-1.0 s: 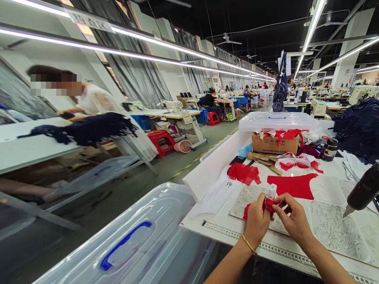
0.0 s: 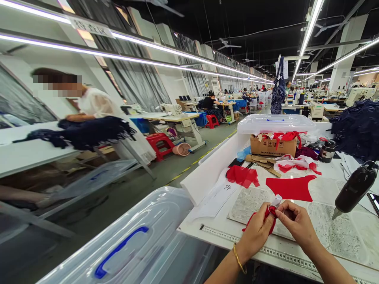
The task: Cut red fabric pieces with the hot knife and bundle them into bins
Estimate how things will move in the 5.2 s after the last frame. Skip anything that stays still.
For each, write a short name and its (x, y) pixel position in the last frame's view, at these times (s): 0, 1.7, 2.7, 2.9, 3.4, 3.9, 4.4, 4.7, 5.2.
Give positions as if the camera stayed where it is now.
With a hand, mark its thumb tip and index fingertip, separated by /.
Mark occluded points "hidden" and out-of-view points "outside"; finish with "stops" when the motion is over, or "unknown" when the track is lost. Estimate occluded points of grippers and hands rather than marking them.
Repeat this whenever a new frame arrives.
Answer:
red fabric piece with white trim: (272, 213) (282, 237) (272, 129) (270, 133) stops
flat red fabric panel: (291, 189) (291, 189) (291, 189) (291, 189) (296, 188) (287, 211) (282, 220) (281, 221) (284, 219)
white paper pattern marked 54: (216, 198) (216, 198) (216, 198) (216, 198) (216, 198) (216, 198) (220, 196) (219, 196) (223, 195)
right hand: (273, 210)/(277, 216) (291, 204)/(291, 215) (294, 199)/(293, 207) (291, 201)/(290, 209) (294, 199)/(292, 208) (297, 195)/(296, 201) (305, 194)/(302, 189) (303, 194)/(303, 191) (304, 192)/(304, 195)

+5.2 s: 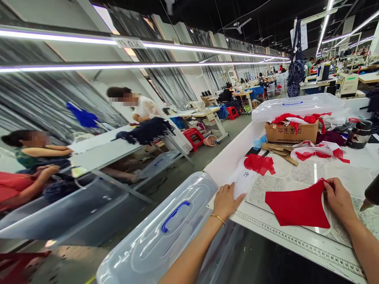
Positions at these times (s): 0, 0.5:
left hand: (241, 193)/(234, 187) (229, 187)/(234, 186)

